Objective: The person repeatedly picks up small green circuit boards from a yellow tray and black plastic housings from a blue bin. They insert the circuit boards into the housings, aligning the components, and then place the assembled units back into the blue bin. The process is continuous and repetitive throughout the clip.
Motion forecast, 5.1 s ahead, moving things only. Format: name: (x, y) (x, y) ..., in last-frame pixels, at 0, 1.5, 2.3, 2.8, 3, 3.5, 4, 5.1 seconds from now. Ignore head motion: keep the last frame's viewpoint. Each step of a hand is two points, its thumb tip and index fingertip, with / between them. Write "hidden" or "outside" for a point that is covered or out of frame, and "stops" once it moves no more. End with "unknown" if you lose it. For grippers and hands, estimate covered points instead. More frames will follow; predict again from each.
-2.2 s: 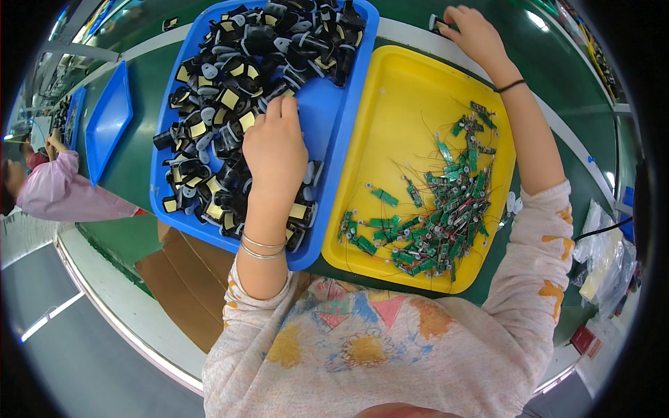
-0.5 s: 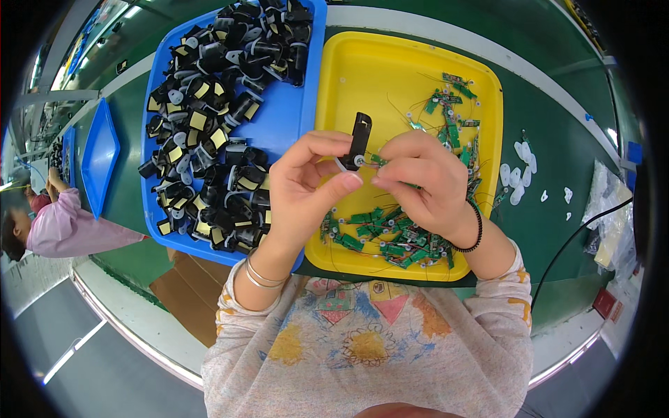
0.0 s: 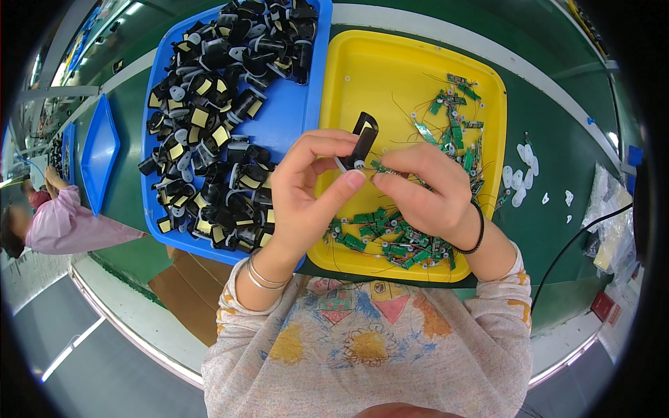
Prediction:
black plastic housing: (361, 142) (351, 165) (342, 173) (356, 168) (355, 168) (356, 155) (344, 174) outside
green circuit board with wires: (380, 167) (363, 192) (375, 176) (377, 172) (376, 172) (366, 173) (363, 183) hidden
left hand: (360, 177)/(352, 150) (342, 183)/(343, 165) (341, 174)/(335, 141) (357, 176)/(357, 135) (357, 175)/(357, 133) (375, 182)/(370, 132) (374, 200)/(359, 150) (263, 119)/(252, 96)
right hand: (387, 187)/(382, 179) (378, 196)/(384, 170) (382, 191)/(377, 170) (385, 188)/(381, 156) (385, 189)/(384, 162) (374, 189)/(380, 177) (373, 188)/(370, 176) (427, 116)/(434, 103)

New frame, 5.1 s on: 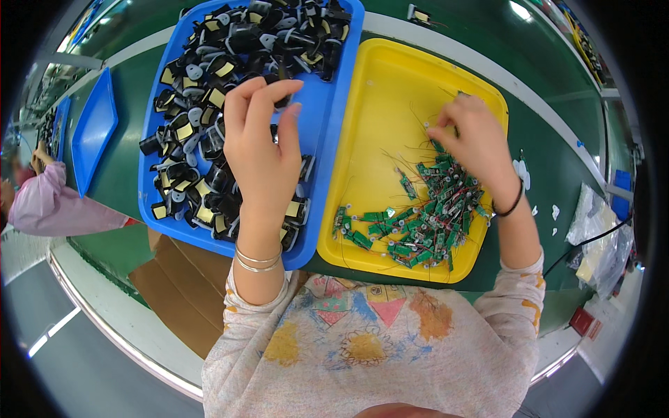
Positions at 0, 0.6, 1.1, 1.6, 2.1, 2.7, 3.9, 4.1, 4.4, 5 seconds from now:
black plastic housing: (280, 96) (389, 143) (338, 117) (361, 129) (397, 153) (384, 139) (388, 138) (386, 138) (386, 140) (391, 159)
green circuit board with wires: hidden (423, 165) (437, 148) (402, 183) (403, 219) (414, 165) (410, 174) (410, 172) (408, 177) (399, 187)
left hand: (296, 106)/(292, 80) (392, 180)/(384, 140) (361, 154)/(335, 118) (383, 168)/(355, 131) (404, 189)/(388, 149) (395, 176)/(379, 141) (388, 171)/(377, 144) (389, 171)/(377, 143) (386, 173)/(375, 147) (381, 186)/(379, 160)
right hand: (439, 127)/(446, 117) (417, 174)/(426, 158) (428, 155)/(443, 134) (401, 195)/(404, 154) (407, 234)/(416, 182) (411, 172)/(421, 156) (408, 179)/(419, 165) (408, 178)/(418, 164) (406, 183)/(416, 169) (400, 193)/(409, 179)

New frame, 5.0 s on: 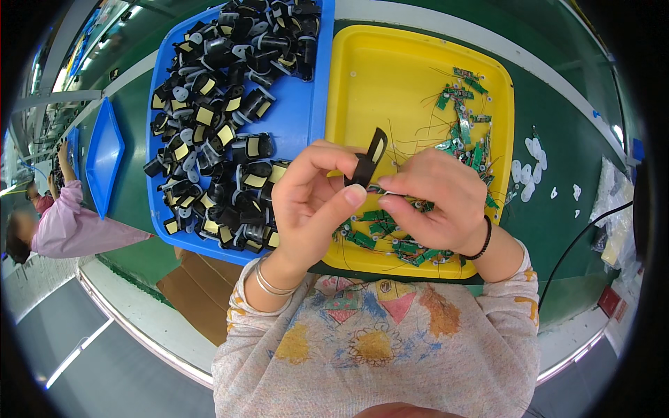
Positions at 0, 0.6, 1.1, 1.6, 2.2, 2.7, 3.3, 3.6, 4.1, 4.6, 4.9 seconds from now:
black plastic housing: (368, 161) (366, 165) (362, 169) (356, 163) (364, 163) (370, 166) (366, 167) (359, 173) outside outside outside
green circuit board with wires: (380, 190) (383, 189) (383, 189) (395, 166) (393, 173) (392, 172) (374, 180) (380, 183) hidden hidden hidden
left hand: (360, 192)/(354, 164) (368, 200)/(350, 176) (369, 204)/(359, 179) (359, 177)/(347, 145) (362, 170)/(365, 125) (370, 178)/(365, 125) (364, 188)/(373, 126) (379, 204)/(376, 134) (278, 117)/(255, 103) (261, 116)/(242, 95) (330, 145)/(299, 93)
right hand: (384, 196)/(388, 181) (387, 195)/(390, 180) (389, 192)/(389, 181) (403, 173)/(405, 162) (402, 173)/(399, 161) (400, 179)/(398, 166) (385, 187)/(393, 182) (385, 193)/(393, 183) (411, 16)/(414, 12) (412, 76)/(415, 59) (403, 190)/(409, 171)

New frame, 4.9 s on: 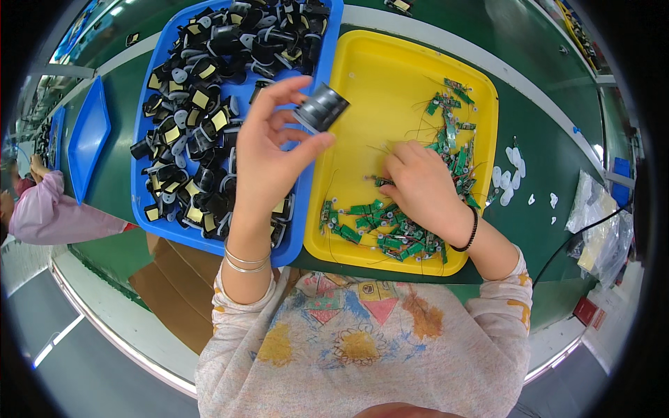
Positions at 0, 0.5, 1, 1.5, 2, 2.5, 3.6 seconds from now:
black plastic housing: (321, 109) (329, 124) (348, 114) (367, 141) (362, 151) (354, 154) (328, 109)
green circuit board with wires: (383, 182) (374, 138) (394, 121) (395, 123) (405, 127) (404, 135) (396, 157)
left hand: (328, 135)/(304, 83) (354, 154)/(338, 110) (341, 144)/(342, 114) (357, 172)/(348, 144) (348, 178)/(351, 155) (338, 175)/(344, 160) (329, 144)/(327, 120)
right hand: (389, 188)/(396, 170) (383, 151)/(376, 128) (392, 135)/(393, 120) (394, 136)/(394, 124) (392, 133)/(393, 123) (388, 138)/(384, 133) (393, 165)/(385, 154)

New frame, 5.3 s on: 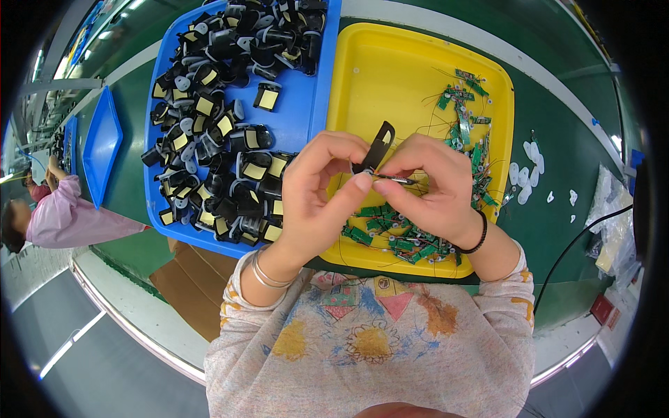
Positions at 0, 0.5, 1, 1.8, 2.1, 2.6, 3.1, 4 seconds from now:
green circuit board with wires: (394, 180) (395, 170) (395, 169) (395, 168) (397, 166) (398, 163) (398, 165) (400, 175)
left hand: (368, 178)/(364, 157) (369, 186)/(353, 173) (367, 186)/(356, 167) (364, 181)/(353, 163) (369, 181)/(355, 163) (371, 175)/(360, 142) (362, 179)/(356, 137) (369, 183)/(353, 136)

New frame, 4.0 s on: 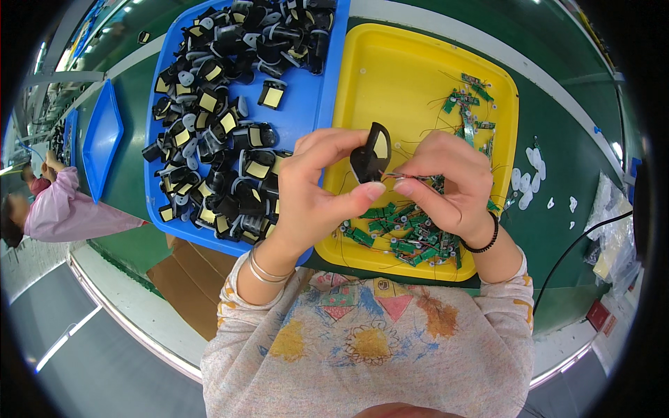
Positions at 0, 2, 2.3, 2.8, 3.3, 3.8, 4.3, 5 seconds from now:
black plastic housing: (371, 154) (380, 158) (371, 157) (350, 177) (345, 185) (343, 165) outside outside
green circuit board with wires: (406, 178) (388, 169) (378, 175) (374, 189) hidden hidden hidden hidden
black plastic housing: (272, 95) (272, 95) (272, 95) (272, 95) (272, 95) (272, 95) (271, 90) (327, 108)
left hand: (374, 185)/(358, 137) (379, 184)/(369, 136) (377, 183)/(367, 133) (392, 205)/(384, 130) (387, 201)/(381, 147) (375, 185)/(359, 182) (305, 98)/(284, 75) (337, 124)/(317, 98)
right hand: (396, 187)/(404, 171) (392, 183)/(395, 171) (383, 182)/(393, 176) (384, 198)/(388, 189) (380, 204)/(385, 197) (385, 195)/(392, 184) (457, 5)/(464, 1) (466, 97)/(475, 91)

